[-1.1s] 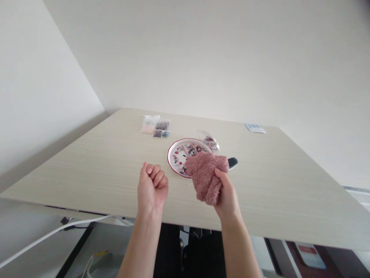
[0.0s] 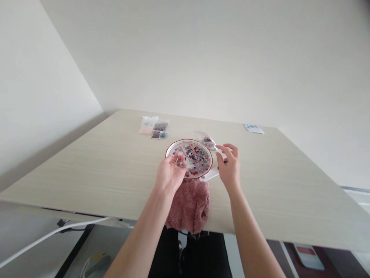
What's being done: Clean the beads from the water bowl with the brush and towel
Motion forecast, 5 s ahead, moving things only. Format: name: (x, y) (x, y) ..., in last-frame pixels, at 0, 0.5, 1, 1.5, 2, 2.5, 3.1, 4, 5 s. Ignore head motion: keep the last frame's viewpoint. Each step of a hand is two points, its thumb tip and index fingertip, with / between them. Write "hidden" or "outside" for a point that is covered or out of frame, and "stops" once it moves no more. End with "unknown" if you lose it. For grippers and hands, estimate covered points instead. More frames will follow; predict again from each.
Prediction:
clear plastic bead pouch: (206, 141) (209, 137) (208, 138) (206, 138) (205, 137) (194, 135) (163, 138) (166, 140) (166, 140)
small handful of colored beads: (180, 163) (200, 141) (203, 141) (201, 138) hidden hidden hidden hidden hidden
left hand: (174, 155)/(176, 154) (194, 134)/(197, 130) (198, 131)/(202, 129) (196, 129)/(202, 127) (195, 130)/(201, 127) (186, 130)/(187, 128) (150, 144)/(154, 134) (158, 155)/(153, 150) (155, 154)/(153, 148)
right hand: (218, 154)/(214, 148) (209, 143)/(207, 138) (213, 142)/(208, 139) (212, 143)/(207, 139) (211, 144)/(207, 139) (198, 144)/(195, 136) (172, 135)/(168, 135) (181, 146)/(181, 140) (189, 146)/(186, 141)

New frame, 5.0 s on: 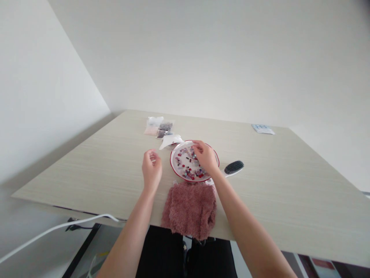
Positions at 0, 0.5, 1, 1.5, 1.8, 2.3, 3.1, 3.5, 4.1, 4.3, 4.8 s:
white brush with dark bristles: (229, 171) (229, 171) (229, 171) (226, 172) (225, 173) (227, 170) (230, 164) (229, 164) (230, 165) (226, 169) (200, 170)
small handful of colored beads: hidden hidden hidden hidden (196, 160) (198, 159) (188, 152) (188, 154) (189, 158) (188, 158) (186, 158)
left hand: (159, 155)/(158, 149) (205, 169)/(210, 162) (197, 164)/(204, 164) (202, 161)/(196, 153) (198, 163)/(198, 157) (199, 163)/(200, 163) (190, 147)/(189, 146) (190, 148)/(190, 147) (191, 152)/(188, 151) (193, 153)/(195, 148) (190, 147)/(195, 142)
right hand: (194, 147)/(191, 142) (229, 155)/(226, 148) (225, 156)/(226, 148) (227, 166)/(242, 163) (224, 168)/(241, 158) (226, 168)/(239, 155) (226, 163)/(239, 154) (226, 164)/(237, 154) (226, 163)/(232, 157) (219, 166)/(226, 159) (198, 170)/(204, 147)

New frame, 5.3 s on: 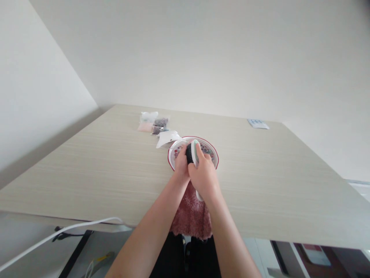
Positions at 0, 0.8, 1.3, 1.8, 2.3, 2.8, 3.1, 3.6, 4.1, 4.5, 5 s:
white brush with dark bristles: (194, 164) (195, 164) (208, 153) (202, 161) (196, 169) (194, 169) (195, 168) (207, 166) (198, 163) (195, 165) (194, 166)
small handful of colored beads: hidden hidden (194, 157) (188, 158) hidden hidden hidden (186, 159) (187, 156) hidden hidden
left hand: (189, 144)/(196, 143) (188, 147)/(196, 145) (193, 146)/(200, 143) (190, 149)/(194, 141) (189, 146)/(197, 143) (192, 146)/(195, 144) (191, 146)/(197, 143) (192, 153)/(194, 140) (188, 146)/(196, 141) (190, 146)/(197, 143) (192, 145)/(196, 144)
right hand: (194, 167)/(198, 144) (195, 165)/(200, 148) (205, 154)/(214, 137) unknown

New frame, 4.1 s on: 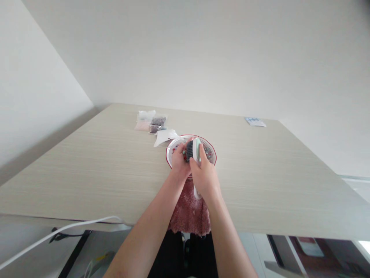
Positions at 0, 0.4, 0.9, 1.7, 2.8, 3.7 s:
white brush with dark bristles: (195, 161) (193, 162) (191, 164) (191, 169) (229, 156) (229, 163)
left hand: (186, 144)/(193, 139) (187, 144)/(195, 141) (189, 143)/(193, 142) (190, 144)/(194, 143) (185, 144)/(191, 144) (187, 140)/(187, 154)
right hand: (193, 161)/(201, 146) (191, 163)/(200, 147) (190, 162)/(198, 147) (192, 164)/(198, 147) (229, 151)/(225, 156) (226, 165)/(230, 167)

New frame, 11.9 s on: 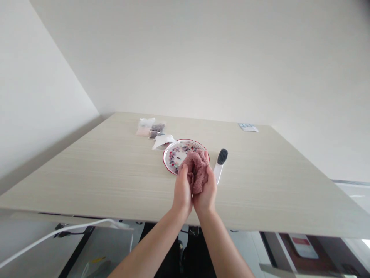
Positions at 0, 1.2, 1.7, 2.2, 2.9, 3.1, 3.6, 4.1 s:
pink fluffy towel: (197, 170) (197, 168) (194, 172) (198, 176) (183, 195) stops
small handful of colored beads: hidden hidden hidden (176, 185) (157, 181) (158, 176) (166, 148) (166, 144)
right hand: (208, 166)/(207, 151) (219, 171)/(205, 159) unknown

